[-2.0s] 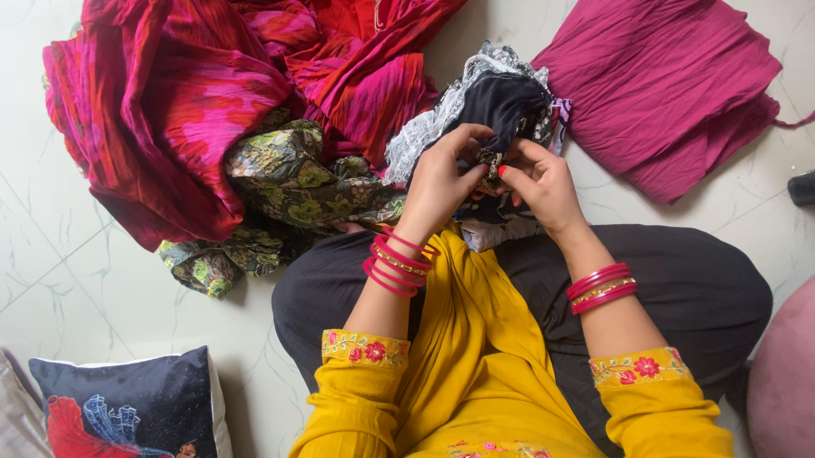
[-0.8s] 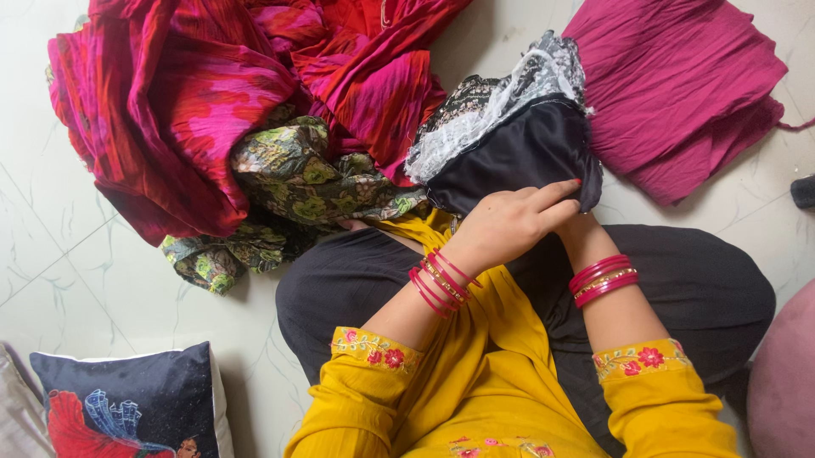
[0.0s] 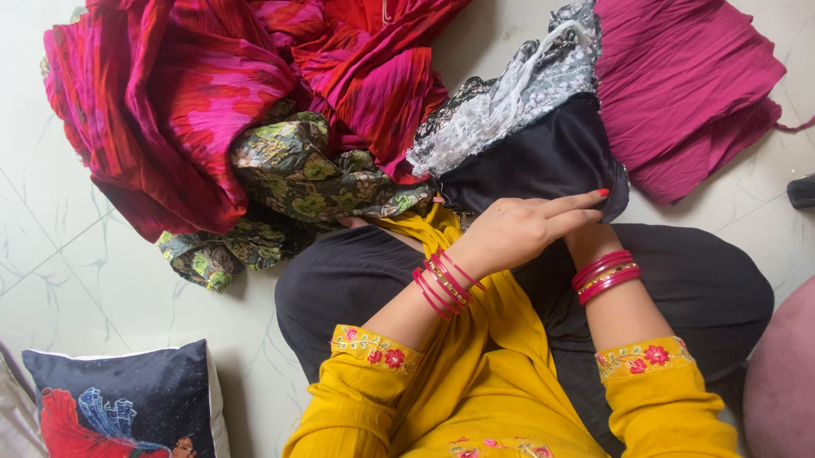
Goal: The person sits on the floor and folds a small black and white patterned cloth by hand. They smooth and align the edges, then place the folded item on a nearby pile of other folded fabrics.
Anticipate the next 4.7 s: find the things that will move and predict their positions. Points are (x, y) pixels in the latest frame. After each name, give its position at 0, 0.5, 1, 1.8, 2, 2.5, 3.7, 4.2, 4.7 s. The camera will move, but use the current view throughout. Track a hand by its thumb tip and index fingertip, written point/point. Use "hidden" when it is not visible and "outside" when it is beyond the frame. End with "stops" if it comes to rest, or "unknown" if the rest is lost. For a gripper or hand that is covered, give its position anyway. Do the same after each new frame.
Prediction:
black and white patterned garment: (525, 123) (521, 124) (521, 128) (520, 154) (522, 158) (522, 162) (562, 128) (563, 127) (537, 133)
left hand: (559, 227)/(593, 212) (557, 224)/(602, 203) (560, 232)/(588, 215) (498, 161)/(477, 123) (468, 139)/(453, 139) (485, 159)/(482, 133) (507, 179)/(506, 137) (457, 113)/(443, 132) (422, 99)/(416, 92)
right hand: (541, 136)/(539, 115) (544, 136)/(542, 110) (548, 137)/(547, 106) (497, 181)/(509, 127) (501, 180)/(509, 138) (496, 181)/(506, 142) (515, 169)/(556, 111) (526, 157)/(559, 104) (534, 140)/(561, 96)

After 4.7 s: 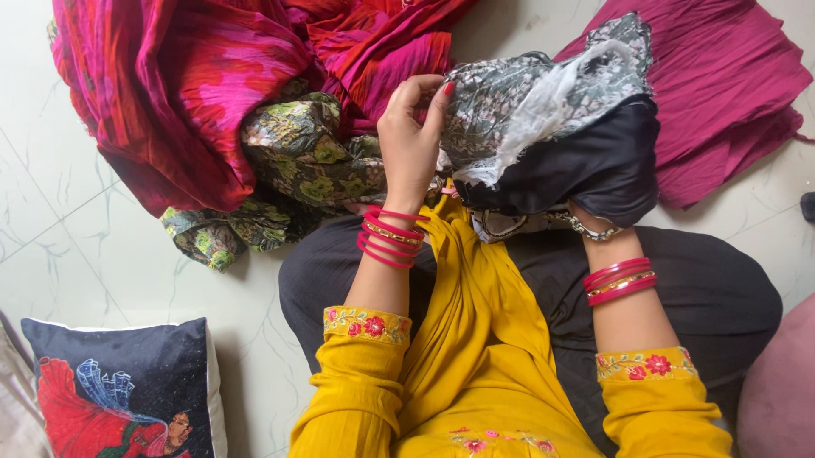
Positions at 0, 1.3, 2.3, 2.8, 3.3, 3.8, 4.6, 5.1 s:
black and white patterned garment: (560, 130) (546, 142) (529, 127) (556, 116) (542, 113) (545, 116) (533, 117) (533, 116)
left hand: (446, 87)/(440, 80) (533, 171)/(513, 153) (511, 233)/(507, 226) (496, 136)/(490, 140) (510, 179)/(536, 154) (479, 129)/(478, 98) (494, 144)/(494, 135) (496, 148)/(502, 135)
right hand: (555, 137)/(587, 93) (571, 139)/(581, 114) (532, 201)/(560, 112) (591, 162)/(619, 91) (509, 182)/(538, 146) (533, 158)/(541, 152) (519, 187)/(510, 169) (517, 171)/(515, 161)

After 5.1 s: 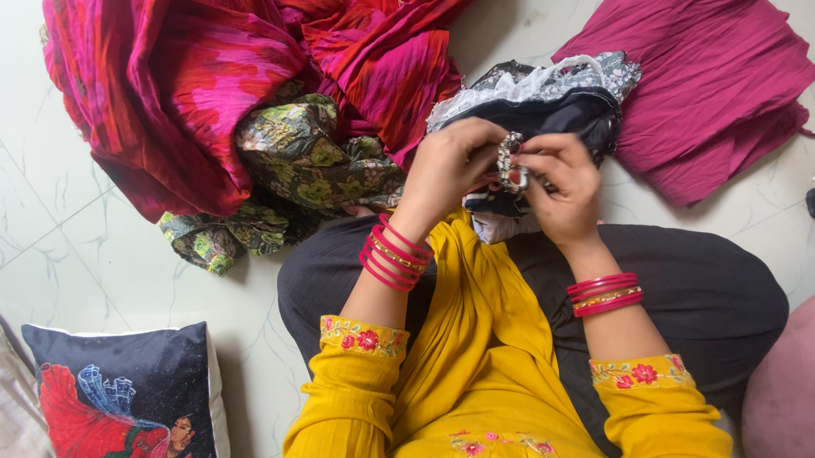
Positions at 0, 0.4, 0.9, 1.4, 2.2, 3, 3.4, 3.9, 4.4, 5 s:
black and white patterned garment: (535, 112) (536, 108) (553, 103) (565, 97) (578, 89) (567, 92) (563, 90) (573, 95) (546, 100) (622, 189)
left hand: (498, 145)/(504, 132) (504, 156)/(510, 149) (499, 153)/(500, 128) (496, 132)/(510, 107) (490, 121)/(502, 92) (494, 120)/(505, 96) (478, 110)/(488, 85) (469, 109)/(474, 84) (475, 114)/(467, 86) (521, 170)/(522, 146)
right hand: (519, 168)/(517, 159) (519, 160)/(533, 155) (569, 138)/(578, 126) (609, 133)/(616, 133) (615, 122)/(630, 117) (599, 148)/(596, 131) (604, 148)/(609, 130) (633, 149)/(678, 166) (578, 149)/(638, 121) (781, 167)/outside

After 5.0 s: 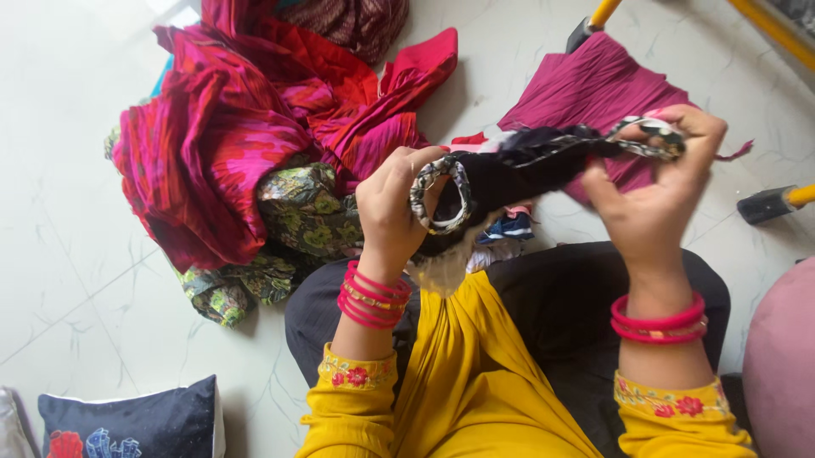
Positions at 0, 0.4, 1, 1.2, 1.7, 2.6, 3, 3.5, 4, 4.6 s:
black and white patterned garment: (503, 178) (523, 226) (531, 228) (523, 217) (527, 205) (486, 204) (487, 249) (511, 229) (511, 237) (490, 193)
left hand: (441, 172)/(433, 152) (450, 206)/(470, 190) (476, 245)/(515, 231) (472, 232)/(503, 203) (468, 236)/(533, 208) (474, 248)/(464, 164) (462, 231)/(436, 157) (493, 242)/(494, 210) (494, 257)/(490, 202) (461, 213)/(469, 204)
right hand: (594, 159)/(647, 133) (600, 174)/(600, 166) (571, 181)/(592, 155) (571, 177)/(568, 159) (569, 162)/(576, 155) (490, 260)/(476, 222) (497, 257)/(494, 232) (549, 198)/(540, 179) (562, 203)/(538, 195) (525, 205)/(517, 177)

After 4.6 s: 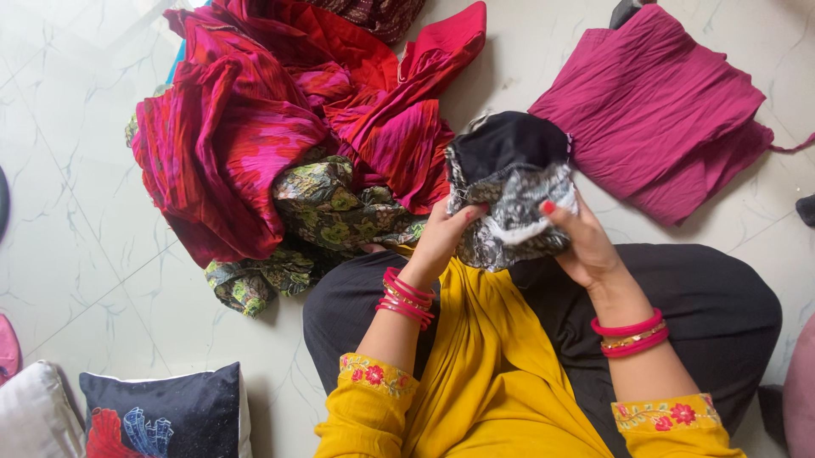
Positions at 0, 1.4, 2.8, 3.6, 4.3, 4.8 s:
black and white patterned garment: (509, 191) (508, 198) (489, 167) (526, 190) (523, 189) (527, 181)
left hand: (477, 210)/(487, 199) (485, 206)/(455, 160) (482, 217)/(484, 197) (505, 231)/(509, 194) (475, 192)/(461, 198) (487, 202)/(470, 198)
right hand: (548, 208)/(540, 174) (538, 200)/(539, 151) (527, 211)/(564, 138) (577, 168)/(579, 158) (566, 182)/(582, 159) (598, 163)/(584, 162)

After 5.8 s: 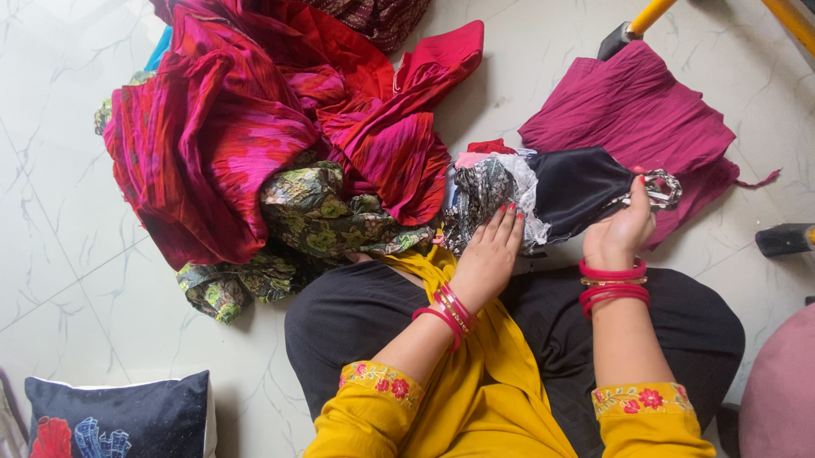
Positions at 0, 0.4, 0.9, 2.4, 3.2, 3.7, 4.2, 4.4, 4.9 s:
black and white patterned garment: (532, 197) (533, 196) (529, 192) (482, 197) (489, 214) stops
left hand: (508, 249)/(517, 215) (502, 237)/(511, 189) (509, 239)/(507, 225) (494, 266)/(496, 241) outside unknown
right hand: (645, 175)/(637, 162) (634, 172)/(628, 160) (628, 172)/(626, 159) (509, 196)/(540, 160) (492, 201)/(509, 195) (511, 208)/(524, 202) (507, 206)/(519, 200) (503, 206)/(516, 200) (499, 217)/(516, 202)

